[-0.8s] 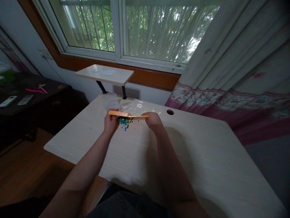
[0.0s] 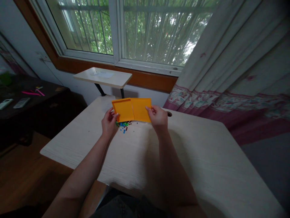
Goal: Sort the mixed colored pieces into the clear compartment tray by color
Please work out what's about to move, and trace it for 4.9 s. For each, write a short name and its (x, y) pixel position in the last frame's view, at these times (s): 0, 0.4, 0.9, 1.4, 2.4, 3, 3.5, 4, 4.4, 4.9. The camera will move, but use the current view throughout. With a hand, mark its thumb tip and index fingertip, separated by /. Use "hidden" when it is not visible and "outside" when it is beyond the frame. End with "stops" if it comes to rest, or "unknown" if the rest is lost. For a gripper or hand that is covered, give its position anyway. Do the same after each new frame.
orange hinged plastic case: (132, 110) (152, 106) (144, 107) (140, 105) stops
left hand: (118, 114)/(114, 109) (100, 112)/(102, 109) (99, 112)/(101, 110) (99, 112)/(102, 111) (135, 128)/(139, 125) (147, 151)/(149, 136) (148, 153)/(150, 138) stops
right hand: (148, 108)/(148, 110) (168, 102)/(166, 108) (155, 101)/(153, 103) (148, 103)/(149, 104) (174, 145)/(172, 135) (169, 158)/(174, 143) (166, 157)/(170, 144) unknown

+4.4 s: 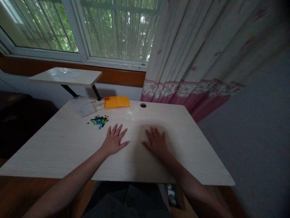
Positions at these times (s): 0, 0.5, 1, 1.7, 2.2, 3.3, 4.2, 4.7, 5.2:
pile of small colored pieces: (100, 121) (100, 121) (100, 121) (100, 121) (100, 121) (105, 122) (130, 139) (128, 136) (128, 136)
left hand: (128, 142)/(128, 129) (128, 142)/(128, 129) (128, 142)/(128, 130) (129, 142)/(128, 129) (126, 139)/(126, 127) (110, 127)/(111, 114) (135, 146)/(141, 137) (113, 120)/(112, 114) (124, 136)/(127, 126)

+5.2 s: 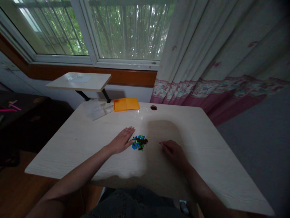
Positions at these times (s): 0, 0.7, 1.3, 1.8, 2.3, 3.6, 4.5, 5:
orange hinged plastic case: (126, 104) (126, 104) (131, 107) (158, 115) (169, 116) (167, 115) (168, 119) (169, 120)
clear hinged plastic box: (94, 110) (94, 110) (94, 110) (93, 111) (92, 110) (146, 116) (149, 119) (150, 120)
left hand: (134, 142)/(136, 131) (133, 140)/(137, 132) (127, 132)/(131, 129) (94, 117)/(93, 112) (91, 117)/(91, 115) (141, 124)/(142, 123) (145, 127)/(147, 124) (125, 122)/(128, 120)
right hand: (163, 146)/(160, 144) (142, 117)/(140, 112) (144, 115)/(143, 111) (174, 121)/(172, 120) (162, 123)/(161, 120) (161, 126)/(160, 124) (158, 130)/(163, 132) (156, 133)/(155, 127)

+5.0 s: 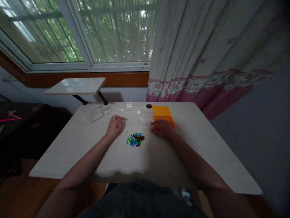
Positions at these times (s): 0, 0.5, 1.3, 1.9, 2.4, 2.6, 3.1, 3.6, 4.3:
clear hinged plastic box: (95, 113) (93, 113) (113, 112) (134, 118) (137, 118) (145, 119) stops
clear hinged plastic box: hidden hidden (90, 114) (90, 114) (90, 114) (90, 114) (88, 113) (107, 112) (126, 118)
left hand: (122, 122)/(124, 119) (95, 120)/(95, 118) (113, 121)/(114, 120) (134, 127)/(135, 126) (135, 126)/(137, 124) (120, 118)/(122, 113) (90, 117)/(90, 114) (105, 119)/(105, 116) (124, 125)/(126, 125)
right hand: (152, 129)/(151, 124) (153, 128)/(152, 125) (153, 127)/(153, 125) (154, 127)/(154, 126) (156, 124)/(158, 127) (156, 125)/(158, 127) (156, 124)/(158, 127) (156, 124)/(159, 127) (157, 122)/(161, 127)

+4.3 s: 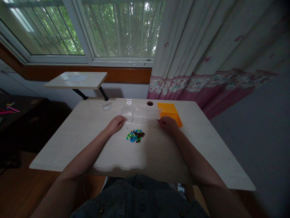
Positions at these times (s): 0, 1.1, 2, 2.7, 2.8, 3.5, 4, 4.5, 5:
orange hinged plastic case: (169, 114) (176, 115) stops
clear hinged plastic box: (153, 114) (160, 116) stops
small clear plastic box: (107, 107) (108, 107) (119, 115) (121, 116) stops
left hand: (125, 122)/(127, 122) (107, 111)/(109, 107) (119, 122)/(120, 120) (119, 124)/(121, 122) (119, 124)/(121, 122) (119, 125)/(122, 120) (130, 142)/(134, 128) (142, 143)/(141, 129) (140, 136)/(139, 130)
right hand: (158, 120)/(162, 125) (164, 118)/(167, 122) (164, 118)/(167, 123) (165, 118)/(169, 122) (165, 117)/(169, 122) (165, 117)/(170, 122) (150, 129)/(147, 127) (144, 138)/(141, 130) (144, 134)/(142, 132)

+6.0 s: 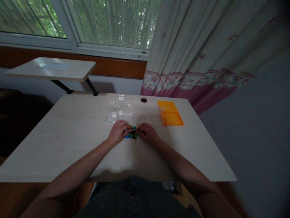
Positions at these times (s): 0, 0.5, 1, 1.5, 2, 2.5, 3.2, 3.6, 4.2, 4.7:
small brown piece: hidden hidden hidden hidden hidden hidden hidden hidden (139, 124) (146, 118)
right hand: (139, 131)/(136, 130) (136, 131)/(133, 127) (139, 128)/(138, 127) (147, 120)/(146, 119) (147, 120)/(146, 118) (146, 120)/(145, 118) (135, 131)/(132, 128) (135, 131)/(133, 129) (140, 125)/(139, 125) (147, 120)/(147, 119)

